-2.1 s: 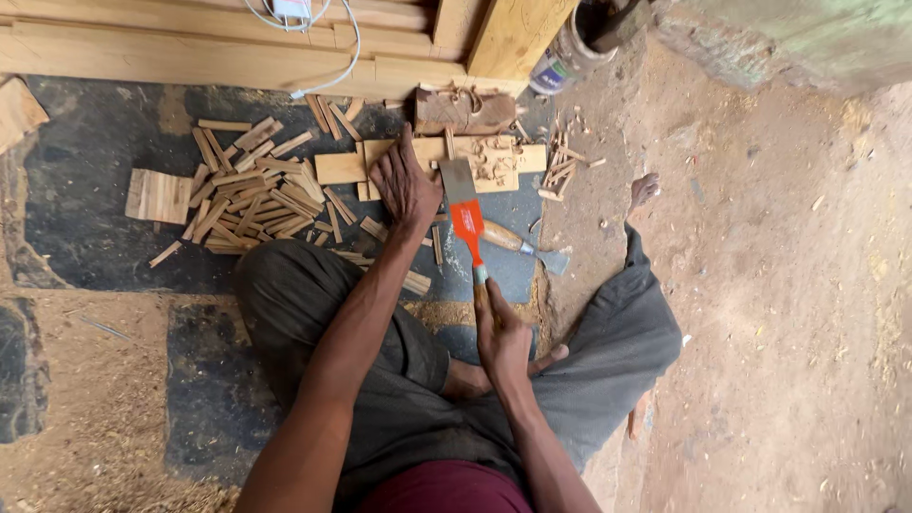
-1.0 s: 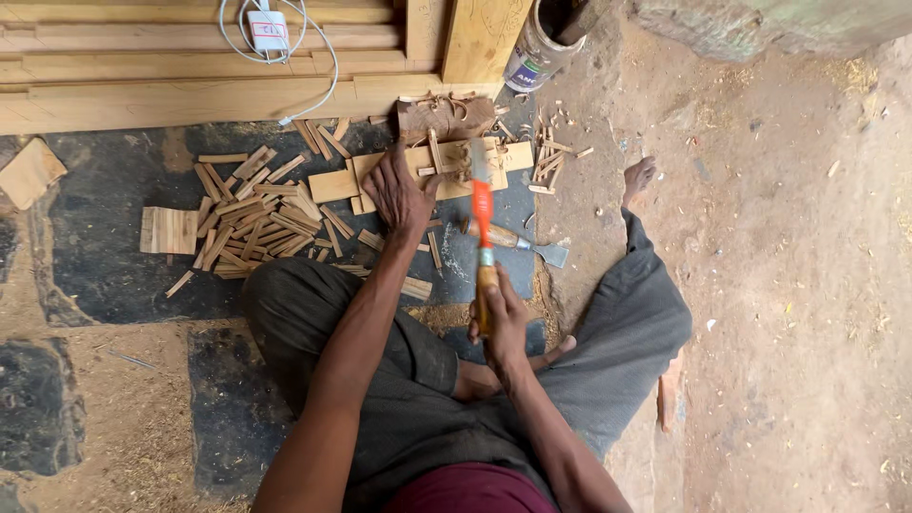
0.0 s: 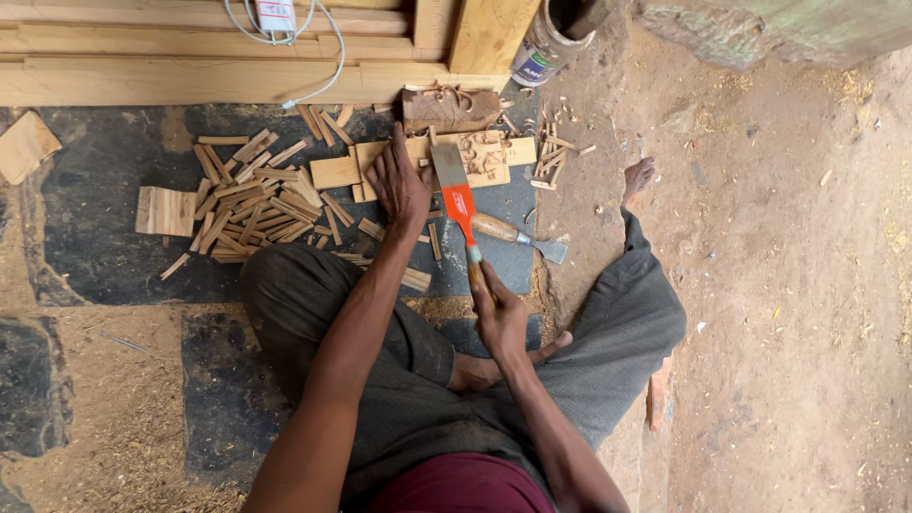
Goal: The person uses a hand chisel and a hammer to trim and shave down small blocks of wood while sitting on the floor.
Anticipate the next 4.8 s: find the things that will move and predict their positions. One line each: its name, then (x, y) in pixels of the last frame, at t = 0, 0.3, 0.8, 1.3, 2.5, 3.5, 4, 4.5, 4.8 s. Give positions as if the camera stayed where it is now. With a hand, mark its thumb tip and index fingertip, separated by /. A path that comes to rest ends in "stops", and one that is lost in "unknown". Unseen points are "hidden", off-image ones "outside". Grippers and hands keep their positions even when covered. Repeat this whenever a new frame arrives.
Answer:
wide orange chisel with wooden handle: (465, 221) (463, 228) (458, 214) (454, 212) (448, 218) (470, 230) (474, 238) (474, 252) (475, 243)
small wooden peg: (433, 140) (433, 139) (433, 139) hidden hidden (426, 230) (436, 186) (452, 201) (416, 188)
left hand: (431, 169)/(393, 124) (427, 170)/(390, 127) (427, 169)/(385, 125) (411, 170)/(386, 123) (367, 150)/(371, 132) (403, 203)/(417, 208) (412, 161)/(429, 170) (451, 215)/(457, 208) (413, 189)/(419, 181)
right hand: (475, 286)/(485, 262) (472, 292)/(482, 269) (473, 282)/(480, 260) (465, 268)/(471, 252) (443, 285)/(459, 256) (445, 237)/(434, 230) (463, 225)/(466, 228) (460, 219)/(461, 216) (458, 253)/(461, 247)

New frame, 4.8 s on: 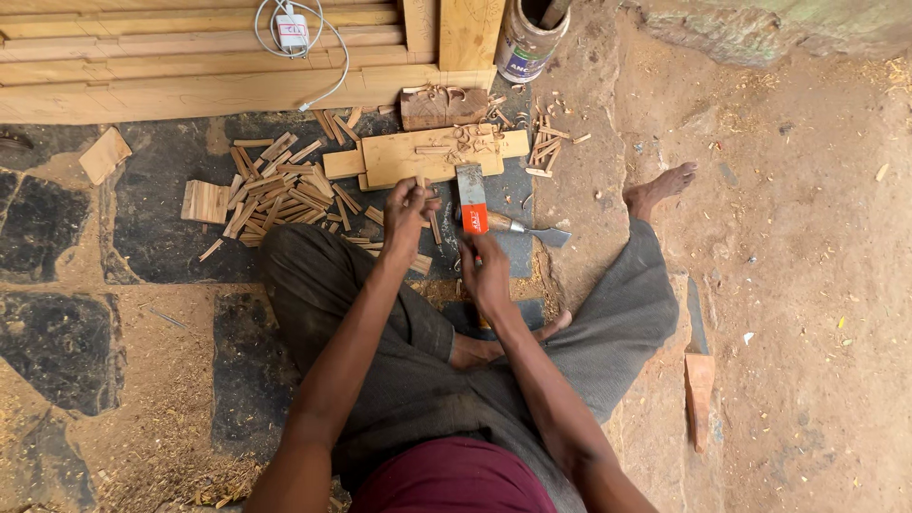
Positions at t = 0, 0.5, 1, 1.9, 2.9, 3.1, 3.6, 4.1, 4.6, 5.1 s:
wide orange chisel with wooden handle: (477, 234) (480, 242) (491, 244) (464, 229) (457, 201) (461, 211) (500, 213) (480, 218) (468, 220) (464, 225)
small wooden peg: (422, 187) (417, 148) (433, 146) (437, 140) (437, 140) (437, 140) (432, 138) (433, 137) (430, 129) (430, 129)
left hand: (423, 190)/(429, 184) (419, 153)/(419, 137) (442, 168)/(434, 148) (441, 172)/(399, 131) (435, 169)/(391, 129) (438, 169)/(394, 130) (441, 165)/(441, 141) (447, 167)/(441, 145) (442, 171)/(402, 124) (441, 169)/(399, 125)
right hand: (463, 246)/(466, 240) (480, 311)/(497, 280) (491, 316)/(503, 296) (476, 292)/(482, 276) (471, 263)/(479, 246) (472, 264)/(479, 250) (499, 281)/(514, 258) (486, 283)/(498, 259) (478, 283)/(488, 261) (475, 288)/(482, 270)

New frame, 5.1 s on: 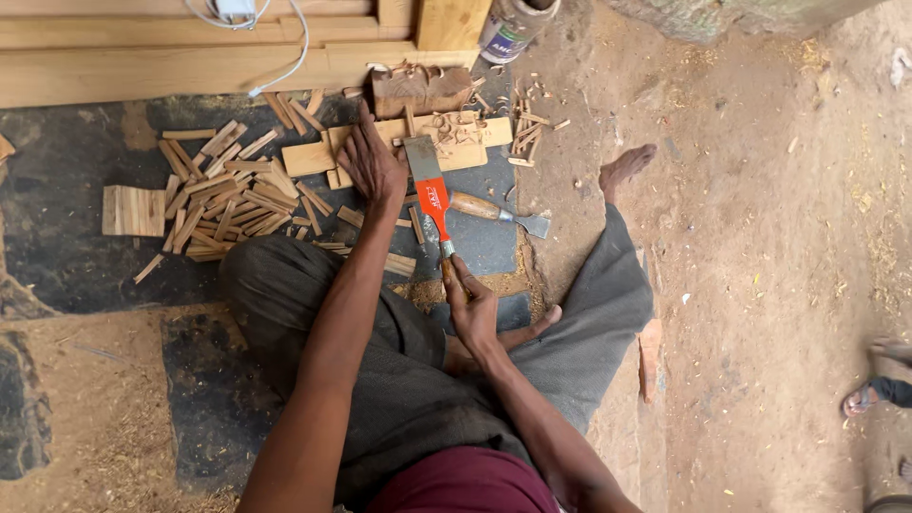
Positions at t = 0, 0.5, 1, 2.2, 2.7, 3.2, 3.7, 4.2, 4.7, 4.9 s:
wide orange chisel with wooden handle: (437, 215) (443, 217) (426, 188) (446, 213) (441, 217) (444, 218) (436, 187) (470, 185) (460, 207) (448, 195)
left hand: (403, 150)/(355, 101) (405, 152)/(357, 104) (389, 149)/(359, 103) (409, 154)/(372, 105) (406, 152)/(366, 104) (402, 147)/(363, 103) (405, 155)/(366, 105) (418, 153)/(407, 117) (417, 151)/(411, 129) (412, 151)/(386, 111)
right hand: (452, 281)/(457, 261) (453, 264)/(463, 247) (443, 250)/(447, 227) (463, 278)/(470, 253) (456, 283)/(461, 263) (456, 266)/(464, 251) (457, 253)/(459, 234) (478, 253)/(483, 227) (471, 270)/(478, 246) (462, 260)/(468, 234)

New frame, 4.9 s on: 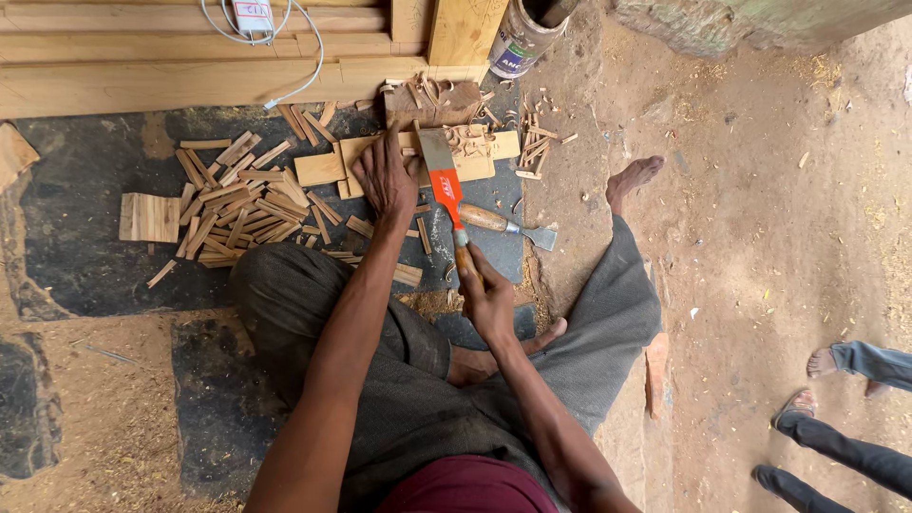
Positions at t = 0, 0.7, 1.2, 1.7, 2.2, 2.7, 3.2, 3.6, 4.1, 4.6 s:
wide orange chisel with wooden handle: (452, 205) (444, 205) (441, 198) (436, 194) (489, 218) (447, 205) (446, 219) (441, 204) (438, 205) (432, 194)
left hand: (417, 160)/(392, 120) (396, 157)/(384, 116) (395, 157)/(381, 116) (404, 163)/(384, 118) (429, 160)/(419, 139) (412, 158)/(383, 121) (393, 159)/(377, 118) (389, 148)/(369, 108) (389, 153)/(369, 116) (390, 155)/(375, 117)
right hand: (464, 270)/(471, 244) (459, 268)/(462, 248) (455, 253)/(457, 232) (454, 252)/(455, 231) (481, 295)/(505, 255) (462, 271)/(470, 244) (463, 284)/(467, 265) (462, 264)/(467, 239) (458, 259)/(459, 239) (455, 253)/(454, 231)

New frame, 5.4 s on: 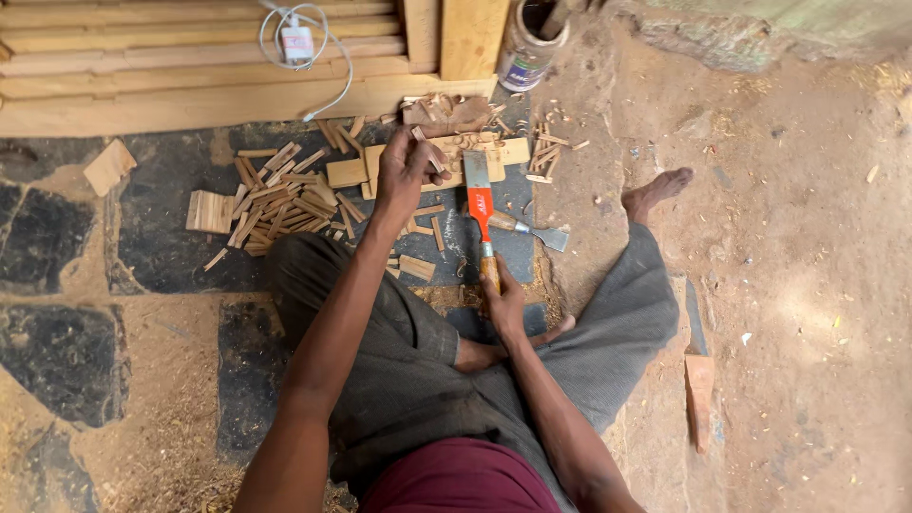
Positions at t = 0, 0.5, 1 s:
wide orange chisel with wooden handle: (482, 219) (467, 211) (459, 215)
small wooden peg: (429, 150) (457, 149) (492, 152)
left hand: (425, 140)/(433, 134) (465, 157)/(466, 136) (498, 163)/(497, 161)
right hand: (482, 276)/(495, 251) (461, 265)/(476, 243) (453, 266)/(466, 248)

